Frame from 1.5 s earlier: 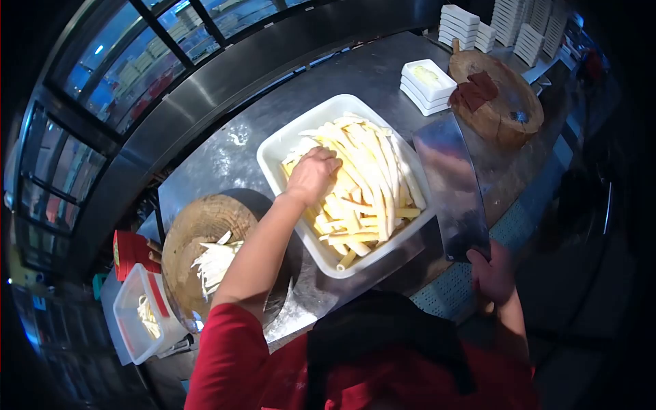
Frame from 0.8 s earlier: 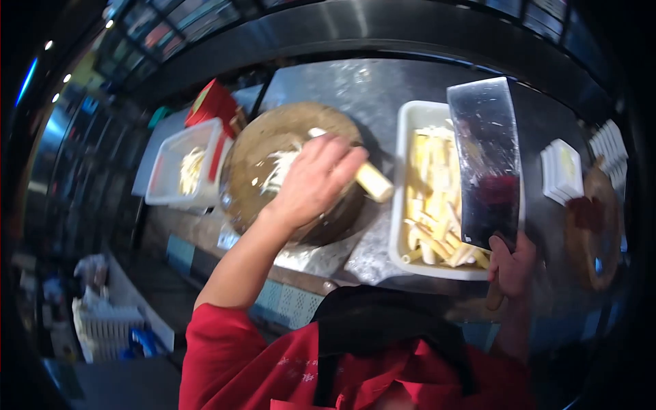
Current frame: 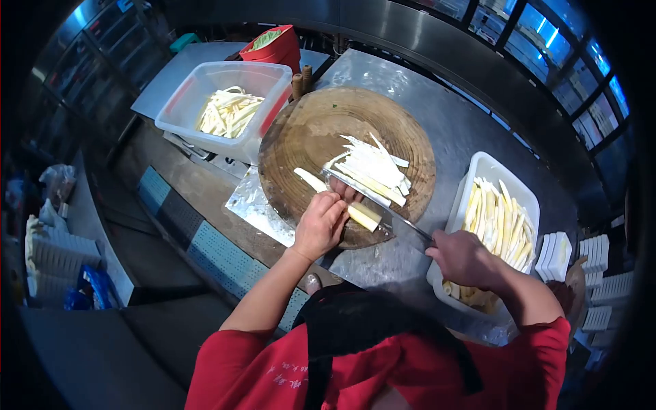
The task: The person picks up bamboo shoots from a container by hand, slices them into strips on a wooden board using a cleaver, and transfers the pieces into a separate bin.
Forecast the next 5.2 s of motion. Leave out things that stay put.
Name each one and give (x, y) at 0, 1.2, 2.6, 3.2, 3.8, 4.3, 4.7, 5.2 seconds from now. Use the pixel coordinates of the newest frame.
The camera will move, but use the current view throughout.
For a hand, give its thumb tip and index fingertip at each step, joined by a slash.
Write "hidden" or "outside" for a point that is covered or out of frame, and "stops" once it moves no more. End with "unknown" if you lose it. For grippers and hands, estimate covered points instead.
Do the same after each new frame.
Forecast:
steel cleaver with wooden handle: (371, 203) (336, 198) (370, 208) (407, 239) (359, 235) (338, 222) (416, 261) (424, 238)
thick peeled bamboo shoot: (338, 200) (332, 211) (335, 202) (335, 202) (336, 208) (349, 213) (354, 212) (379, 182)
left hand: (346, 215)/(345, 203) (340, 227)/(337, 221) (359, 220)/(357, 207) (345, 232)/(351, 212) (319, 213)/(319, 200) (312, 212)/(311, 204) (322, 216)/(328, 204) (373, 207)/(404, 161)
right hand: (431, 252)/(441, 249) (390, 241)/(392, 237) (427, 256)/(435, 253) (457, 295)/(467, 293) (371, 303)/(381, 304) (354, 289)/(367, 289) (401, 313)/(401, 314) (408, 280)/(405, 280)

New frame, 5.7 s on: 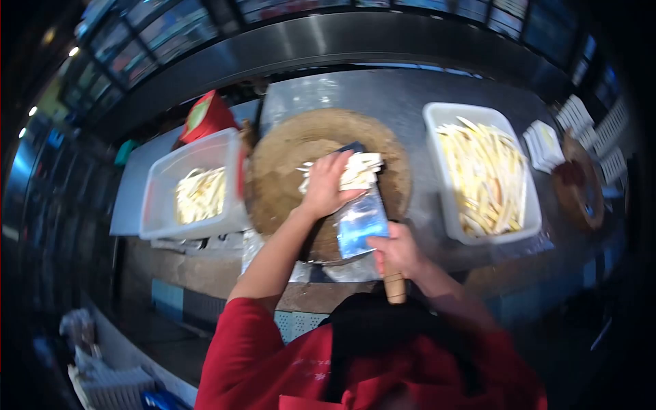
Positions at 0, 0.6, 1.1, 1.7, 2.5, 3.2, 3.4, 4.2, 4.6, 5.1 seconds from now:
steel cleaver with wooden handle: (359, 205) (317, 193) (538, 211) (486, 163) (365, 205) (356, 212) (363, 206) (491, 134) (572, 190) (568, 190)
pile of bamboo shoot strips: (341, 173) (203, 194) hidden hidden hidden hidden hidden hidden hidden hidden
short bamboo shoot piece: hidden hidden hidden (380, 162) (342, 210) (340, 214) (338, 223) (344, 181) stops
left hand: (361, 194)/(351, 152) (208, 159)/(188, 152) (466, 137)/(457, 129) (387, 169)/(393, 152) (343, 221)/(341, 211) (344, 227)/(342, 218) (344, 232)/(341, 226) (346, 192)/(342, 189) (475, 163)/(477, 156) (499, 184)/(503, 179)
right hand: (369, 240)/(368, 241) (339, 240)/(342, 243) (529, 258)/(526, 254) (507, 212)/(501, 209) (430, 217)/(435, 211) (424, 228)/(427, 223) (421, 220)/(425, 217) (523, 198)/(527, 198) (568, 238)/(567, 243) (565, 238)/(563, 242)

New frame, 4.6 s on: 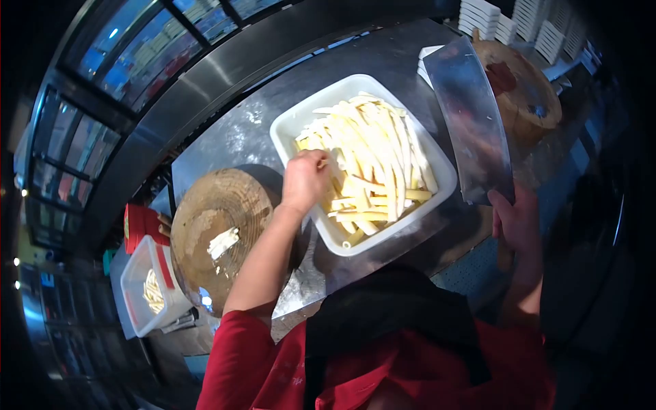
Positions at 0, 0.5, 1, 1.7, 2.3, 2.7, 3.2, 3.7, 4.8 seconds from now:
steel cleaver with wooden handle: (472, 123) (470, 123) (418, 107) (225, 263) (202, 280) (224, 276) (222, 282) (272, 272) (482, 170)
long tapered bamboo shoot: hidden hidden (349, 129) (235, 272) (229, 274) (234, 277) (235, 280) (234, 270) hidden
left hand: (324, 165)/(323, 156) (369, 167)/(373, 159) (335, 148)/(339, 131) (232, 280)/(224, 275) (231, 281)/(223, 278) (232, 286)/(224, 284) (234, 289)/(227, 290) (238, 284)/(230, 285) (365, 107)/(378, 90)
right hand: (492, 192)/(493, 198) (490, 191)/(490, 195) (453, 174)/(457, 180) (269, 256)/(277, 248) (248, 280)/(250, 278) (267, 275)/(273, 264) (267, 275)/(270, 269) (332, 271)/(332, 261) (497, 230)/(496, 232)

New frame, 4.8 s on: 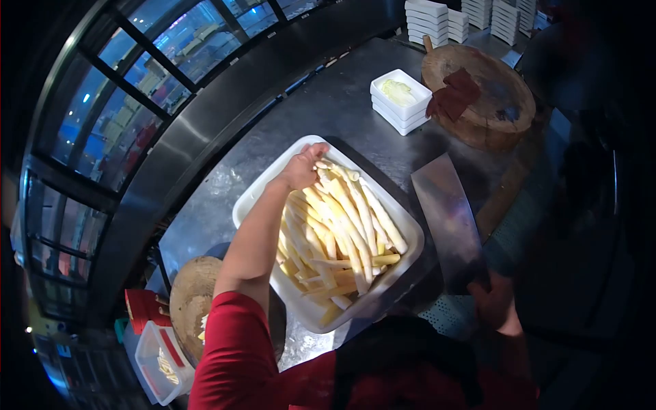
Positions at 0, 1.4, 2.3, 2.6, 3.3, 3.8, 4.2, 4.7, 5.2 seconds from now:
steel cleaver with wooden handle: (449, 223) (259, 275) (217, 340) (221, 341) (220, 338) (228, 340) (227, 347) (214, 360) (227, 353)
handful of peeled bamboo shoots: (326, 166) (229, 351) (228, 353) (227, 355) (230, 357) stops
left hand: (318, 173)/(328, 150) (245, 367)/(208, 353) (238, 352)/(224, 348) (237, 352)/(222, 348) (240, 355)/(224, 351) (238, 354)/(223, 351) (238, 357)/(226, 358) stops
right hand: (472, 286)/(472, 286) (318, 301)/(319, 297) (250, 334)/(256, 324) (248, 334)/(253, 322) (248, 328)/(254, 317) (256, 326)/(258, 315) (254, 333)/(259, 320) (243, 342)/(243, 338) (254, 338)/(259, 328)

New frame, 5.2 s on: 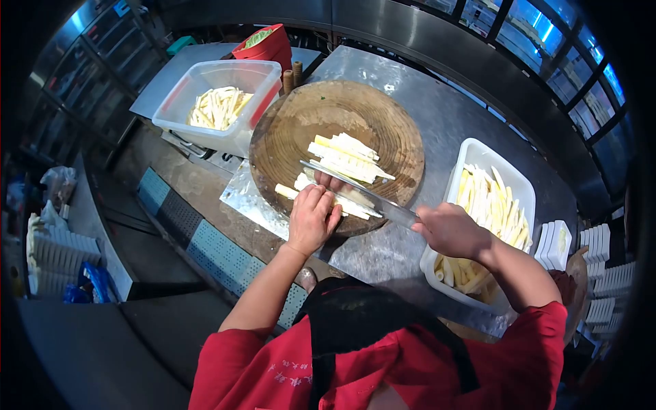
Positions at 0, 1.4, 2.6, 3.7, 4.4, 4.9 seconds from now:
steel cleaver with wooden handle: (356, 193) (325, 196) (352, 203) (365, 195) (405, 209) (302, 161)
handful of peeled bamboo shoots: (330, 196) (324, 198) (338, 195) (344, 187) hidden hidden
bundle of long bamboo shoot strips: hidden hidden hidden (352, 162) (360, 155) (308, 106)
left hand: (338, 208)/(332, 195) (326, 213)/(322, 202) (321, 206)/(320, 197) (323, 220)/(316, 210) (362, 172)/(364, 139) (316, 122)/(300, 90)
right hand: (420, 227)/(428, 226) (393, 231)/(397, 229) (415, 242)/(425, 238) (420, 249)/(426, 245) (395, 254)/(396, 257) (308, 195)/(310, 193)

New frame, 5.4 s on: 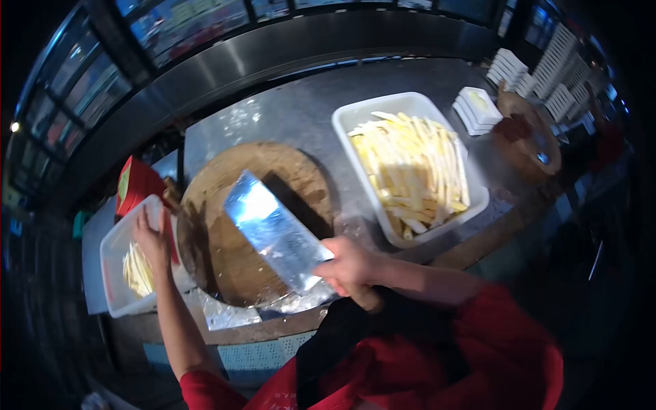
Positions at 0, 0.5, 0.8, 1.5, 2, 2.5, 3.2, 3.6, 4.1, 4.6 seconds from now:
steel cleaver with wooden handle: (275, 231) (499, 192) (493, 175) (276, 248) (246, 259) (274, 256) (268, 267) (274, 283) (420, 168) (505, 160)
pale pointed bamboo shoot: hidden hidden (401, 126) (261, 267) (252, 270) (255, 276) (260, 277) (262, 267) (267, 209) (282, 207)
left hand: (162, 208)/(143, 202) (390, 158)/(401, 150) (395, 138)/(394, 123) (276, 271)/(268, 264) (274, 271)/(265, 266) (278, 278)/(268, 276) (283, 283)/(274, 282) (284, 283)/(276, 282) (270, 209)/(268, 207) (399, 172)/(391, 177)
right hand: (314, 275)/(317, 273) (497, 238)/(494, 233) (497, 222)/(493, 217) (344, 241)/(348, 234) (319, 253)/(317, 248) (342, 258)/(348, 247) (340, 267)/(344, 259) (351, 276)/(347, 271) (460, 218)/(463, 220) (515, 207)/(513, 208)

